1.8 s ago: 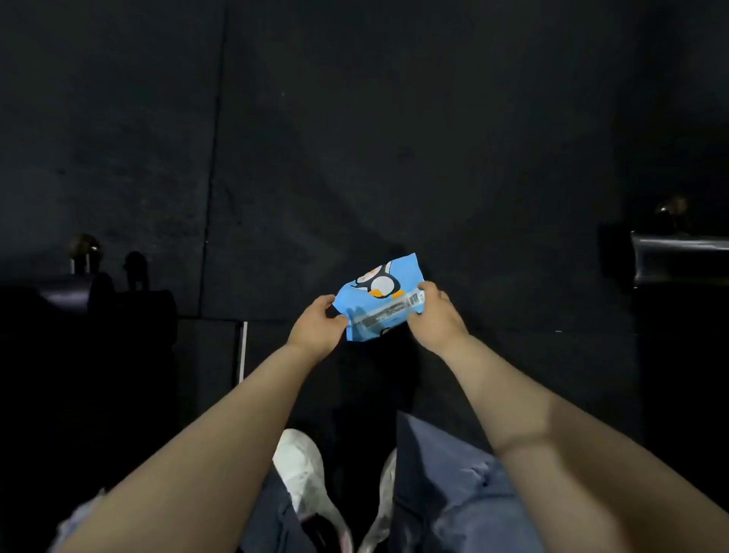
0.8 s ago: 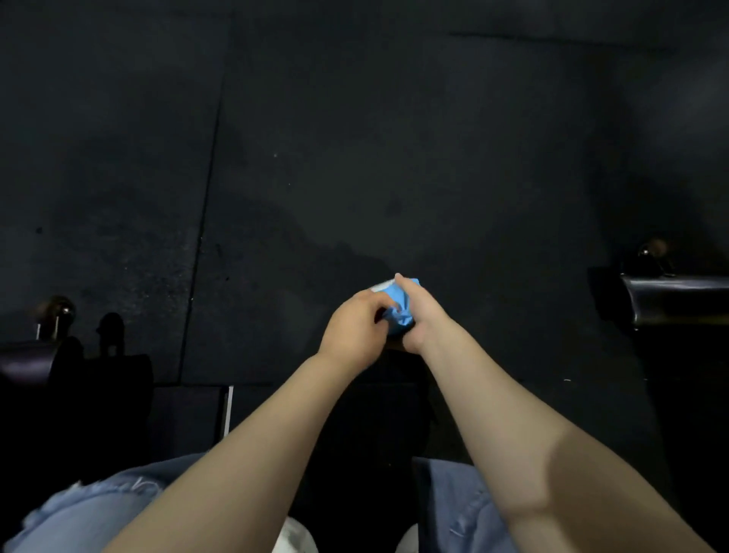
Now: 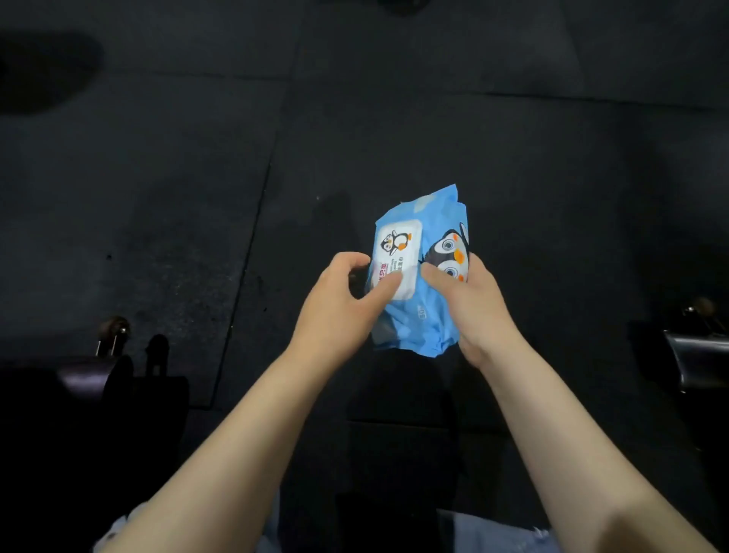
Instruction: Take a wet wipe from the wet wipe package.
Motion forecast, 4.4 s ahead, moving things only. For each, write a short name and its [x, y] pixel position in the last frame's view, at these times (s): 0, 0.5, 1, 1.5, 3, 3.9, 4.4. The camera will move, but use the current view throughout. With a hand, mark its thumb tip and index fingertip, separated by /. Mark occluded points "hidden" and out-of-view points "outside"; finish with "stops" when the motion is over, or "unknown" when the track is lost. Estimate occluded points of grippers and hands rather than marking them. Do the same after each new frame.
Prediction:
blue wet wipe package: [419, 271] [383, 281] [389, 282] [357, 296] [365, 321] hidden hidden
left hand: [399, 274]/[378, 262] [364, 273]/[345, 271] [321, 256]/[335, 254] [331, 263]/[343, 264] [342, 296]/[355, 291] unknown
right hand: [422, 265]/[431, 250] [378, 280]/[393, 258] [401, 269]/[397, 265] [398, 278]/[388, 262] [388, 320]/[396, 308] unknown

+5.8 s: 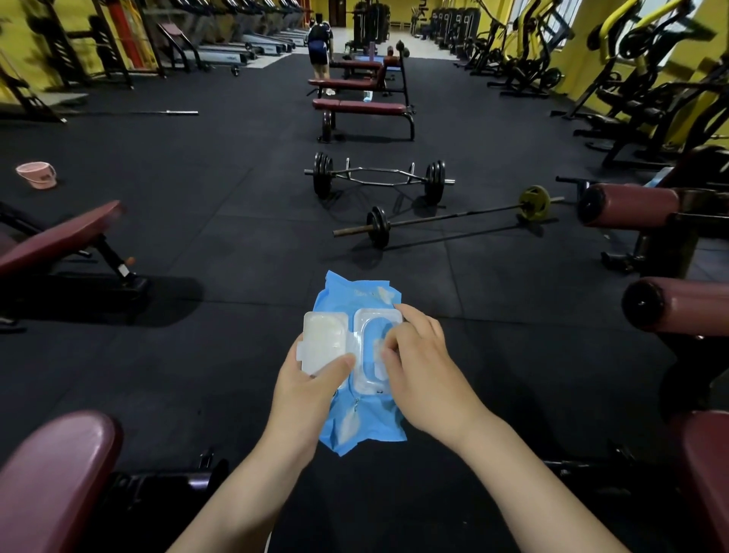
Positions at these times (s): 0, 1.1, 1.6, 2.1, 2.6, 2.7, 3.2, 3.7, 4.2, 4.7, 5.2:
blue wet wipe package: [359, 363] [357, 381] [361, 380] [336, 378] [338, 385] [344, 385] [359, 393] [364, 395] [372, 401] [352, 509] [352, 509]
white wet wipe: hidden [385, 355] [379, 357] [377, 349] [427, 435] [418, 438] [410, 448] [408, 448] [418, 450] [416, 441] [391, 435]
left hand: [351, 358]/[336, 330] [352, 374]/[343, 348] [355, 369]/[344, 349] [332, 367]/[325, 352] [330, 372]/[323, 357] [334, 373]/[330, 358] [351, 362]/[342, 331] [361, 372]/[364, 352] [368, 389]/[354, 356] [352, 412]/[342, 390] [383, 424]/[386, 421]
right hand: [385, 343]/[389, 362] [399, 325]/[386, 342] [391, 334]/[377, 344] [415, 322]/[396, 324] [364, 395]/[389, 354] [350, 407]/[388, 351] [371, 357]/[367, 368] [390, 354]/[374, 362] [378, 374]/[394, 371] [403, 404]/[402, 379] [395, 401]/[384, 382]

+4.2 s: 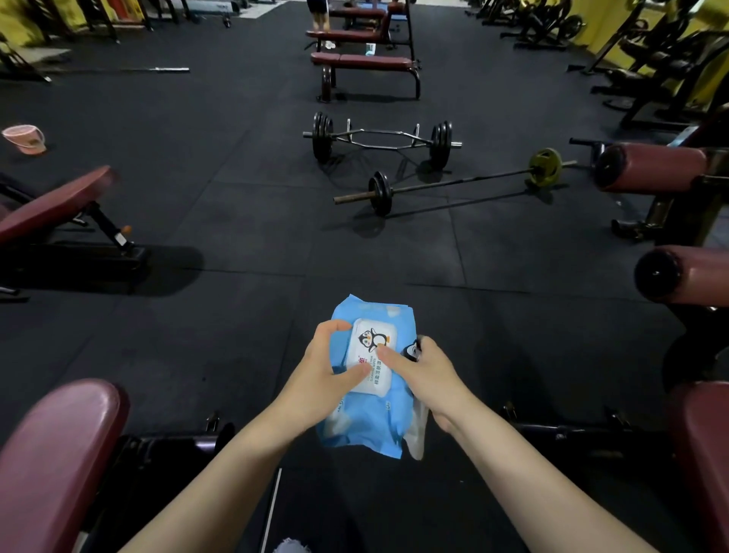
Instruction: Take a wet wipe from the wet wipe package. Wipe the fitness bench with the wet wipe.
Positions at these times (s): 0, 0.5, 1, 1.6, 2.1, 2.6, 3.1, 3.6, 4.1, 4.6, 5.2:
blue wet wipe package: [370, 374] [348, 479] stops
white wet wipe: [417, 424] [416, 413] [390, 409] [377, 406] [369, 402] [383, 399] [375, 392] [366, 388] [374, 391] [365, 386] [370, 366]
left hand: [366, 363]/[351, 329] [350, 384]/[340, 362] [381, 398]/[385, 394] [354, 380]/[356, 391] [340, 367]/[354, 371] [346, 378]/[345, 364] [339, 374]/[343, 376] [328, 360]/[330, 376] [326, 354]/[334, 369] [338, 362]/[341, 360] [366, 376]/[369, 381]
right hand: [376, 348]/[393, 344] [403, 376]/[402, 351] [394, 375]/[383, 355] [398, 402]/[389, 401] [400, 397]/[402, 379] [420, 402]/[419, 384] [413, 389]/[407, 392] [403, 372]/[399, 385] [412, 359]/[395, 371] [395, 388]/[392, 379] [371, 363]/[367, 366]

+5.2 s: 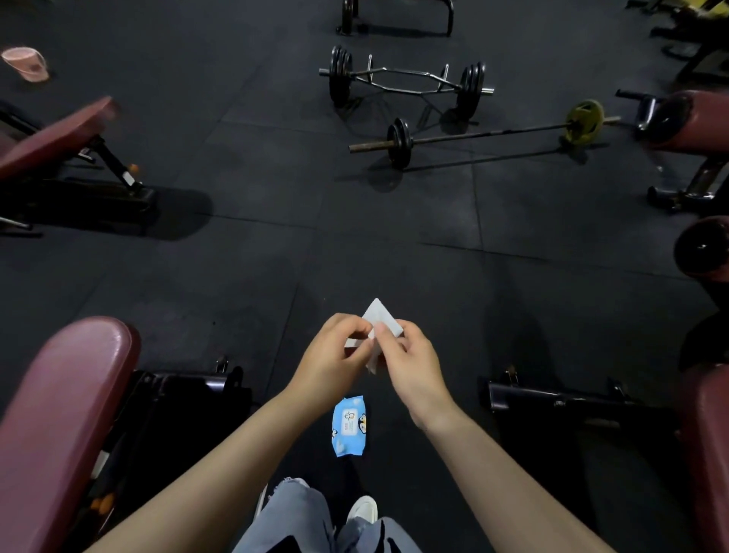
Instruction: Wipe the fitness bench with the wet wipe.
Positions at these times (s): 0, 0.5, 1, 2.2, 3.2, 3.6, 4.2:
white wet wipe: [377, 327] [297, 330] [128, 283] outside [53, 314] [56, 331] [31, 352]
left hand: [372, 337]/[375, 343] [276, 335]/[278, 318] [106, 299]/[107, 304] outside [19, 399]/[15, 401] [8, 433]/outside [2, 472]/outside
right hand: [378, 324]/[374, 327] [310, 310]/[294, 314] [150, 265]/[139, 271] outside/[4, 249] [54, 307]/[53, 314] [58, 336]/[56, 334] [37, 351]/[35, 359]

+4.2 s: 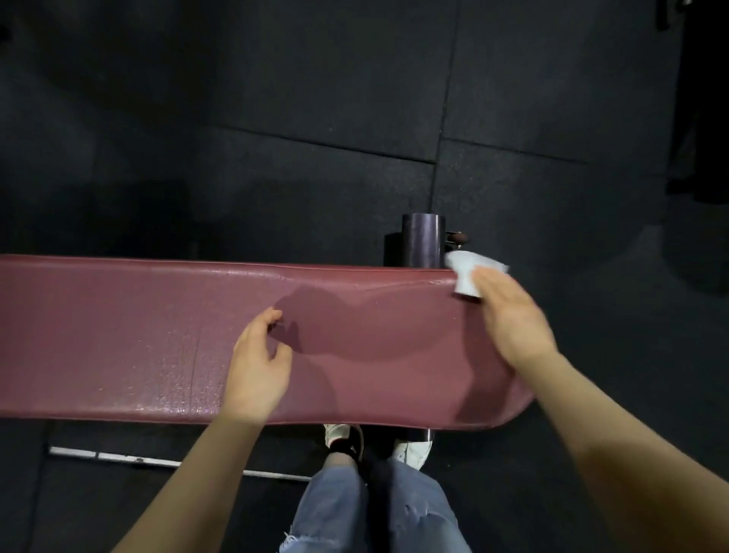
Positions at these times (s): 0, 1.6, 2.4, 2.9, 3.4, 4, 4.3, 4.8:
white wet wipe: [474, 275] [253, 355] [285, 348] [412, 310] [553, 380] [483, 359] [363, 344] [515, 378]
left hand: [279, 346]/[279, 310] [255, 412]/[245, 361] [243, 405]/[243, 353] [256, 403]/[255, 354] [244, 403]/[241, 356] [226, 411]/[230, 367] stops
right hand: [476, 293]/[460, 276] [264, 382]/[252, 364] [310, 373]/[295, 353] [479, 363]/[491, 347] [523, 390]/[526, 371] [466, 382]/[469, 356] [344, 368]/[343, 353] [506, 420]/[508, 398]

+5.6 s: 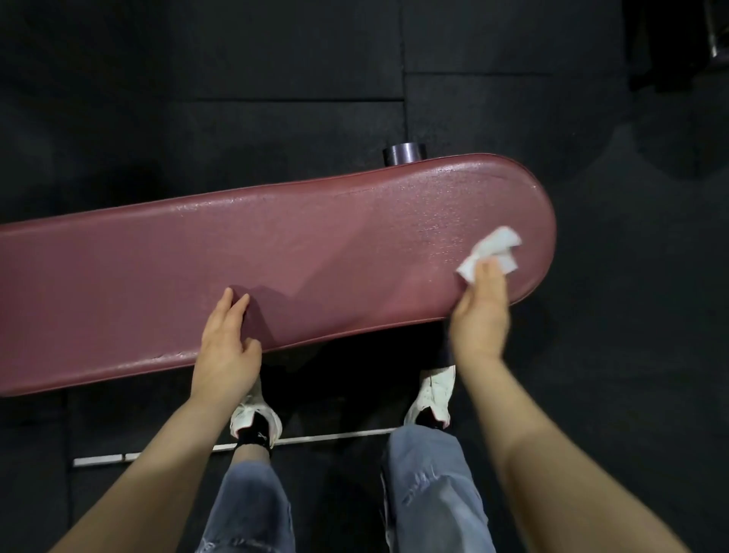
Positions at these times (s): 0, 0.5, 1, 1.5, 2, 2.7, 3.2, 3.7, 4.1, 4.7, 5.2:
white wet wipe: [490, 254] [438, 283] [448, 324] [264, 338] [494, 286] [306, 327] [305, 172] [330, 194] [357, 296] [381, 278] [412, 288]
left hand: [245, 341]/[243, 294] [243, 343]/[243, 296] [245, 343]/[245, 296] [236, 340]/[238, 295] [253, 345]/[248, 298] [245, 341]/[243, 291] [239, 333]/[243, 283] [255, 318]/[259, 269] [302, 309]/[303, 262] [329, 305]/[306, 260] [362, 284]/[356, 234]
right hand: [471, 286]/[473, 265] [475, 308]/[451, 291] [450, 325]/[456, 315] [270, 374]/[250, 352] [525, 305]/[518, 275] [307, 352]/[302, 337] [310, 175]/[312, 175] [334, 213]/[331, 218] [390, 310]/[380, 311] [405, 283]/[393, 285] [447, 307]/[438, 309]

